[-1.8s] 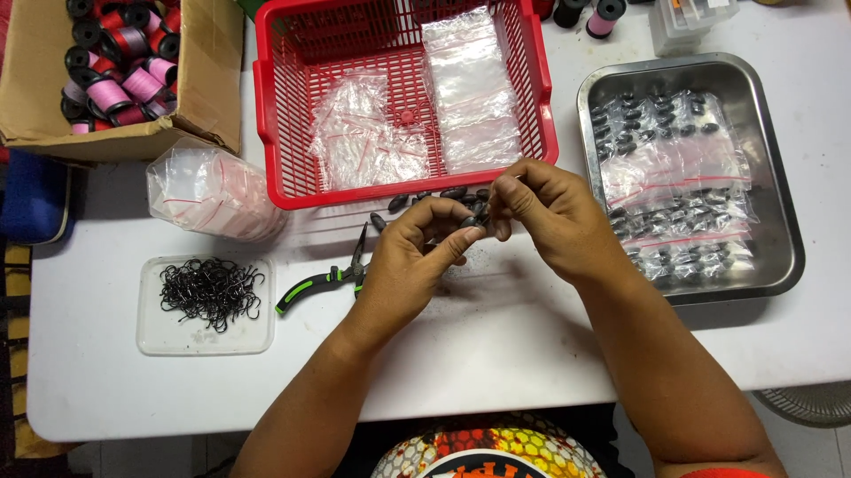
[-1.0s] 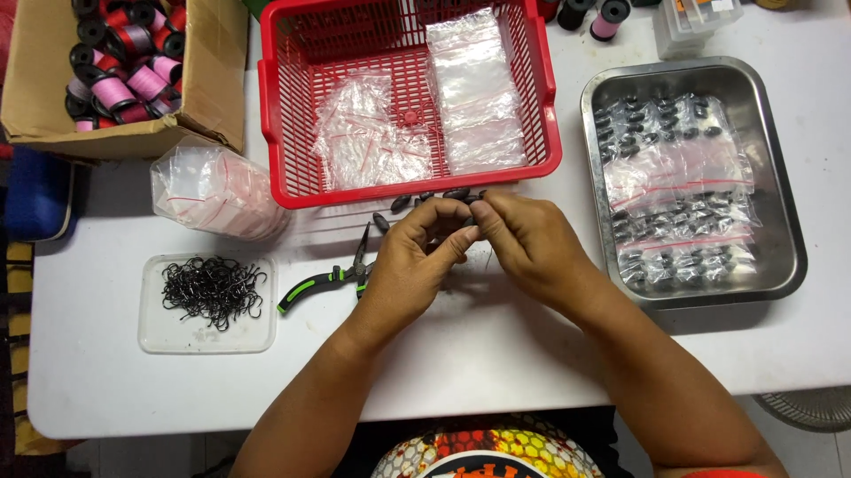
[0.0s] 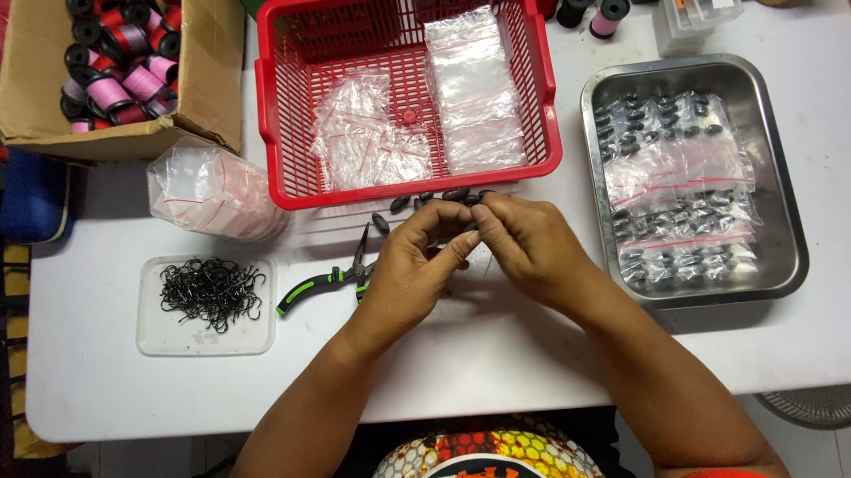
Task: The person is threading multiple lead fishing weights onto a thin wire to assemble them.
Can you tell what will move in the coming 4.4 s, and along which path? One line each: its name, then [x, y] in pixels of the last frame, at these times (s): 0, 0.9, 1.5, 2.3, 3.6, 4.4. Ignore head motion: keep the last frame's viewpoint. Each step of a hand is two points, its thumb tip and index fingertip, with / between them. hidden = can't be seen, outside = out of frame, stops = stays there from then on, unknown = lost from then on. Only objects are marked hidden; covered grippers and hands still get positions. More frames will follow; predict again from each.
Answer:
thin bent metal wire: [491, 258] [500, 246] stops
right hand: [487, 203]/[485, 227] [494, 189]/[506, 227] [491, 199]/[500, 234] [498, 185]/[511, 228] [489, 190]/[494, 230] [495, 191]/[504, 230]

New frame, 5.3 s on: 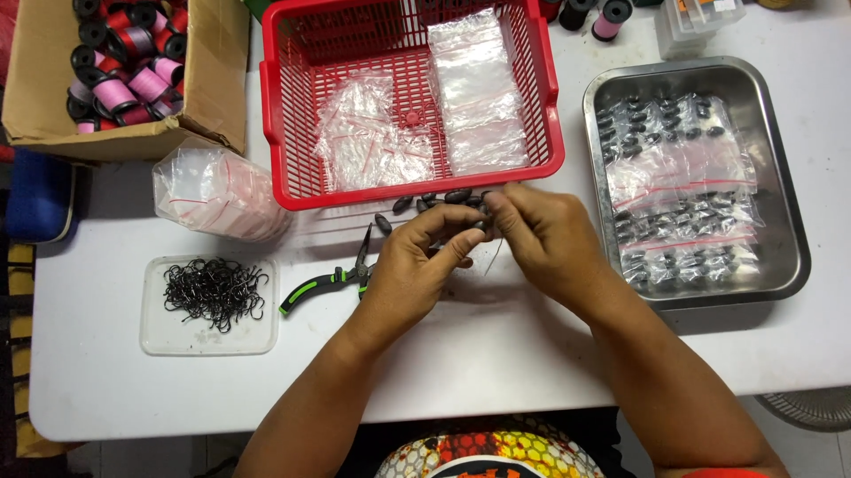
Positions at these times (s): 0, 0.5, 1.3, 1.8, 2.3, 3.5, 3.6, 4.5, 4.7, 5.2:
thin bent metal wire: [499, 248] [488, 249] [504, 245] [519, 224] [499, 249] [504, 251] [500, 258] [513, 227] [502, 245] [504, 245]
right hand: [486, 200]/[495, 238] [482, 201]/[487, 236] [499, 195]/[492, 224] [519, 184]/[514, 217] [494, 192]/[500, 222] [497, 201]/[503, 232] [481, 212]/[493, 244] [503, 191]/[499, 214] [491, 199]/[491, 222] [495, 197]/[493, 220]

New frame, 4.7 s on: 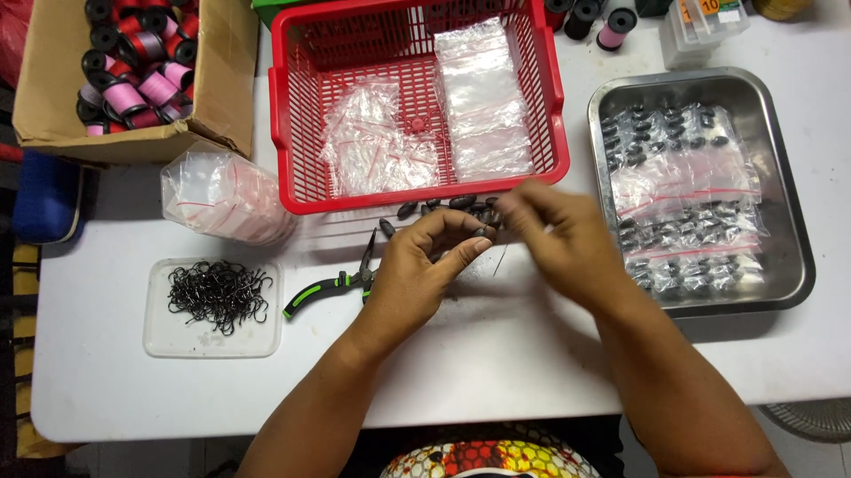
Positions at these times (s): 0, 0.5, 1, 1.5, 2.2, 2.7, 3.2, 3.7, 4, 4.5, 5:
thin bent metal wire: [505, 250] [507, 250] [505, 252] [505, 258] [505, 260] [503, 261] [497, 267] [497, 269] [504, 259] [551, 193] [550, 193]
right hand: [495, 203]/[494, 227] [499, 202]/[497, 225] [498, 205]/[501, 230] [499, 208]/[501, 231] [490, 213]/[493, 239] [490, 214]/[493, 238] [488, 220]/[492, 247] [481, 222]/[489, 246] [484, 216]/[490, 240] [603, 167]/[583, 183] [595, 162]/[584, 182]

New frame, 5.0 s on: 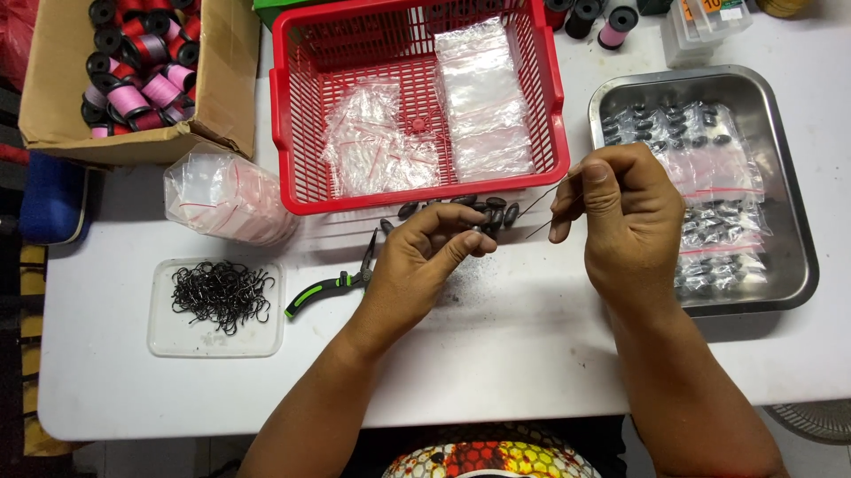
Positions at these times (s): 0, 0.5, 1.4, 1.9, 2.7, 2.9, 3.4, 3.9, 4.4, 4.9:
thin bent metal wire: [548, 193] [544, 190] [517, 209] [498, 230] [507, 265] [502, 260] [506, 264] stops
left hand: [477, 235]/[481, 220] [467, 227]/[470, 221] [479, 237]/[481, 218] [489, 240]/[486, 214] [489, 239]/[496, 226] [485, 239]/[493, 227] [484, 242]/[495, 231] [488, 244]/[494, 231] [489, 253]/[487, 238] [489, 254]/[488, 238]
right hand: [592, 162]/[581, 181] [581, 167]/[571, 177] [537, 195]/[525, 200] [502, 205]/[490, 214] [487, 212]/[488, 232] [492, 209]/[493, 227] [493, 210]/[502, 234] [493, 212]/[495, 237] [491, 209]/[495, 238] [486, 219]/[491, 244]

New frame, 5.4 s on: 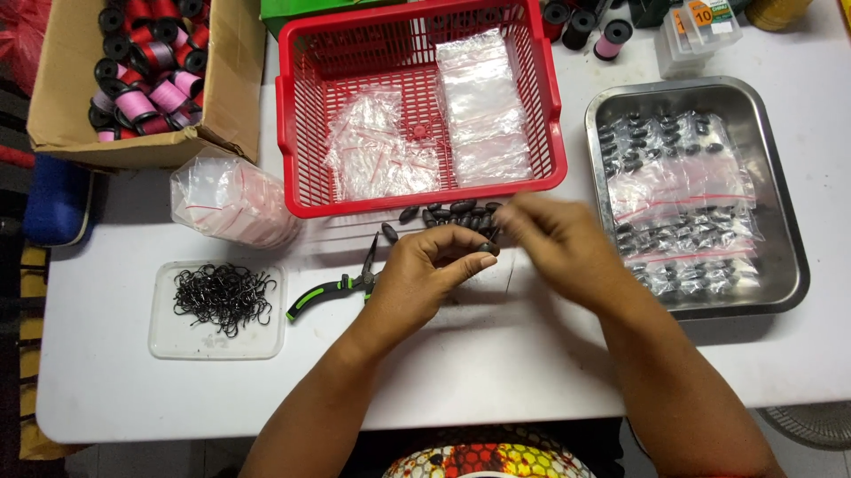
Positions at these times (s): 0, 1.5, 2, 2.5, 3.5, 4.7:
thin bent metal wire: [513, 260] [505, 254] [502, 255] [507, 252] [505, 261] [497, 255]
left hand: [491, 257]/[491, 241] [479, 242]/[493, 235] [489, 253]/[482, 232] [481, 242]/[490, 231] [483, 241]/[496, 233] [486, 247]/[481, 231]
right hand: [491, 221]/[493, 244] [501, 203]/[500, 230] [502, 197]/[507, 224] [505, 200]/[502, 226] [491, 202]/[495, 232] [487, 218]/[483, 229]

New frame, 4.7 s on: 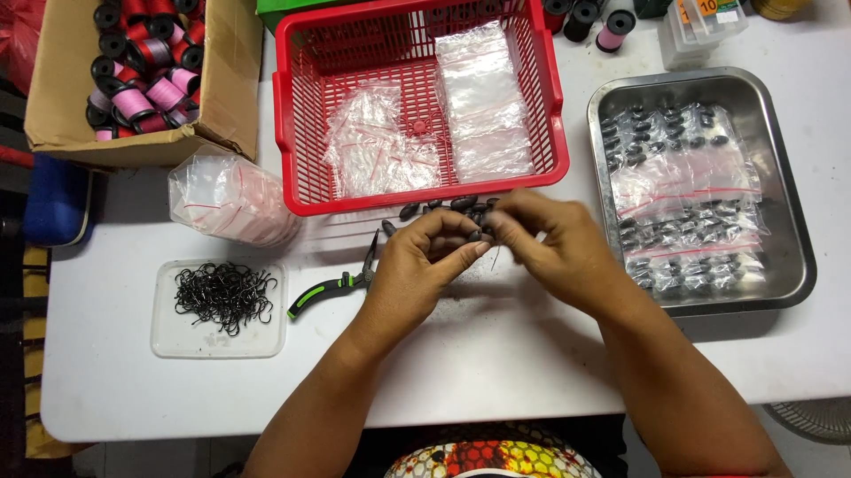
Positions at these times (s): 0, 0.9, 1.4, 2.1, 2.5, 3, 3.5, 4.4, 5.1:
thin bent metal wire: [497, 252] [504, 256] [508, 252] [506, 263] [507, 262] [504, 273] [497, 273] [506, 256] [500, 267]
left hand: [486, 244]/[482, 227] [490, 247]/[485, 229] [488, 247]/[488, 230] [485, 242]/[494, 227] [487, 242]/[500, 226] [489, 251]/[492, 227] [488, 245]/[486, 227] [488, 243]/[493, 226] [484, 243]/[496, 229]
right hand: [487, 215]/[483, 226] [497, 207]/[493, 229] [498, 208]/[495, 229] [495, 218]/[496, 238] [498, 213]/[497, 234] [482, 216]/[486, 242] [484, 219]/[488, 239] [494, 206]/[492, 228] [479, 217]/[484, 243]

